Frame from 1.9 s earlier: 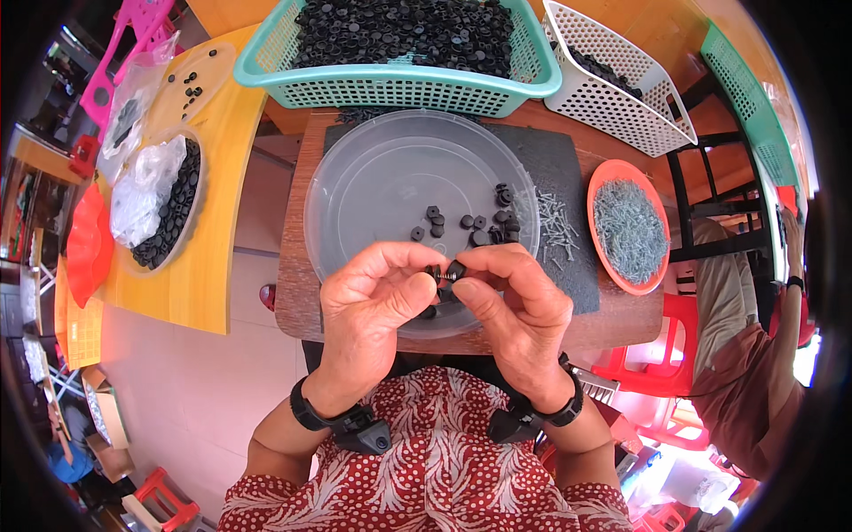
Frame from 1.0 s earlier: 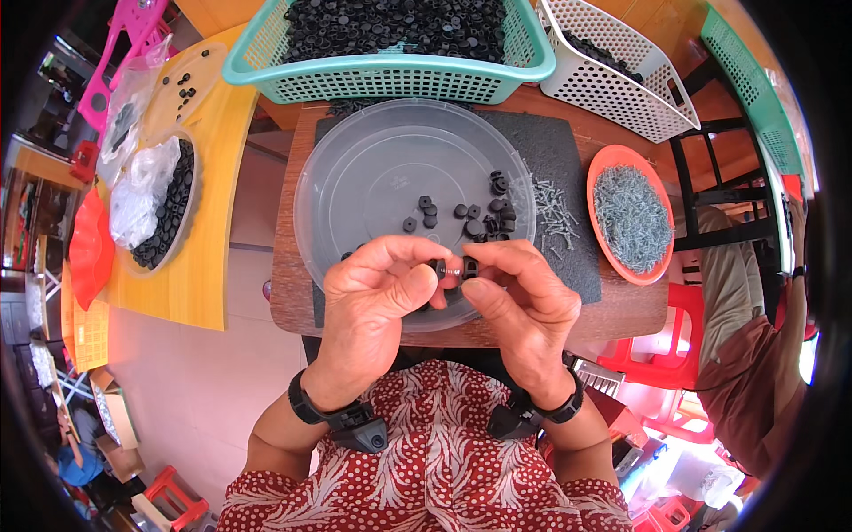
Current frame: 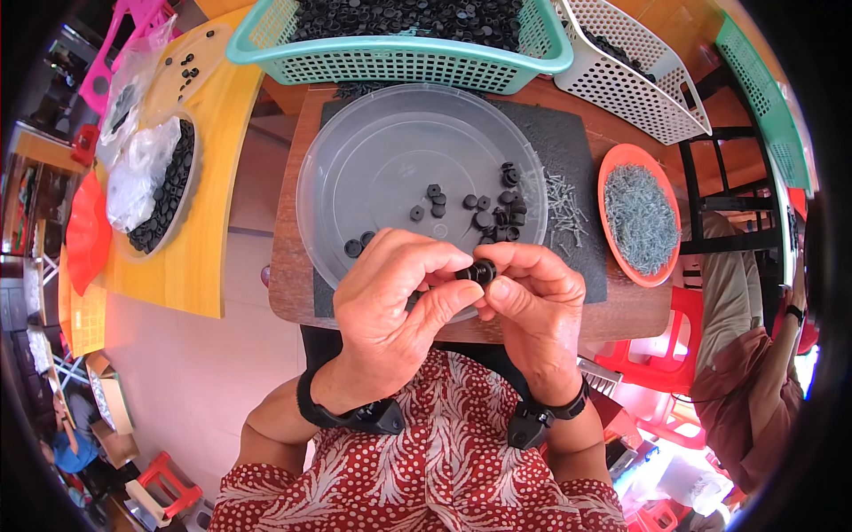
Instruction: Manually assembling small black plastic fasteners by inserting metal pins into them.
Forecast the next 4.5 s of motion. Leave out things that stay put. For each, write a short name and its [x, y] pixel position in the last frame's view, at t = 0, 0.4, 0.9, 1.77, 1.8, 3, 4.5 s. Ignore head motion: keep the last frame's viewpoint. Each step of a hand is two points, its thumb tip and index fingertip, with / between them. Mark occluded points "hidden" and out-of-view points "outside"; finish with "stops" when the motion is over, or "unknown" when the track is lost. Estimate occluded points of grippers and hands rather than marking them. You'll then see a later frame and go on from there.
black plastic cap with metal pin: [465, 274] [467, 275] [466, 278] [471, 286] [473, 286] [482, 299] [537, 231]
black plastic fastener body: [483, 273] [484, 272] [486, 274] [480, 280] [482, 280] [487, 298] [540, 230]
left hand: [473, 289]/[458, 259] [476, 289]/[463, 262] [476, 293]/[462, 268] [483, 308]/[469, 262] [483, 309]/[470, 262] [492, 322]/[472, 294] [462, 300]/[457, 250]
right hand: [488, 283]/[487, 248] [485, 284]/[487, 248] [491, 283]/[493, 250] [493, 288]/[492, 262] [493, 288]/[493, 263] [497, 302]/[501, 290] [543, 239]/[540, 221]

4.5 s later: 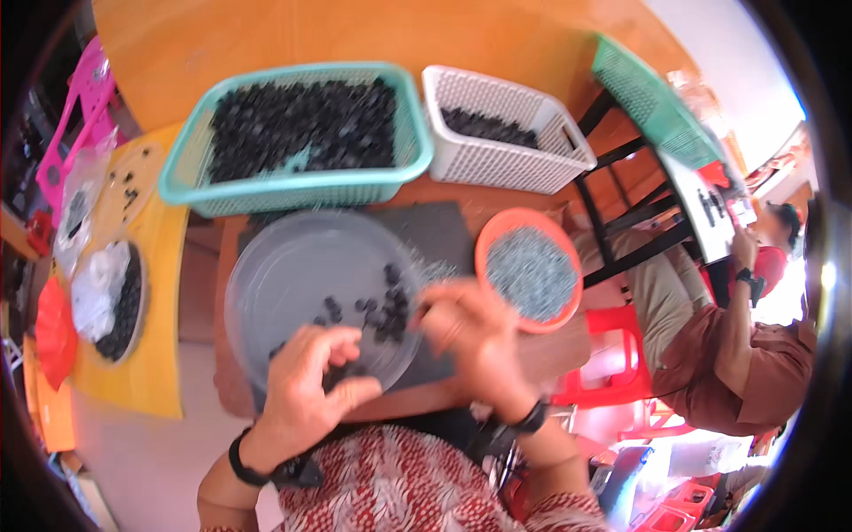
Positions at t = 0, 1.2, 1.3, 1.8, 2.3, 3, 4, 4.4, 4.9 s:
small black plastic disc: hidden [326, 320] [336, 330] [368, 363] [381, 365] [379, 370] [371, 364] stops
small metal pin: hidden hidden hidden [467, 325] [392, 354] [391, 362] [386, 363] stops
left hand: [370, 379]/[356, 341] [336, 330]/[328, 317] [349, 337]/[341, 322] [378, 373]/[376, 351] [389, 379]/[383, 353] [382, 381]/[384, 355] [372, 374]/[370, 351] stops
right hand: [427, 318]/[425, 304] [475, 325]/[477, 318] [476, 322]/[477, 319] [476, 334]/[470, 318] [403, 364]/[406, 343] [400, 372]/[406, 354] [392, 371]/[402, 358] [389, 377]/[397, 369] [387, 376]/[395, 364]

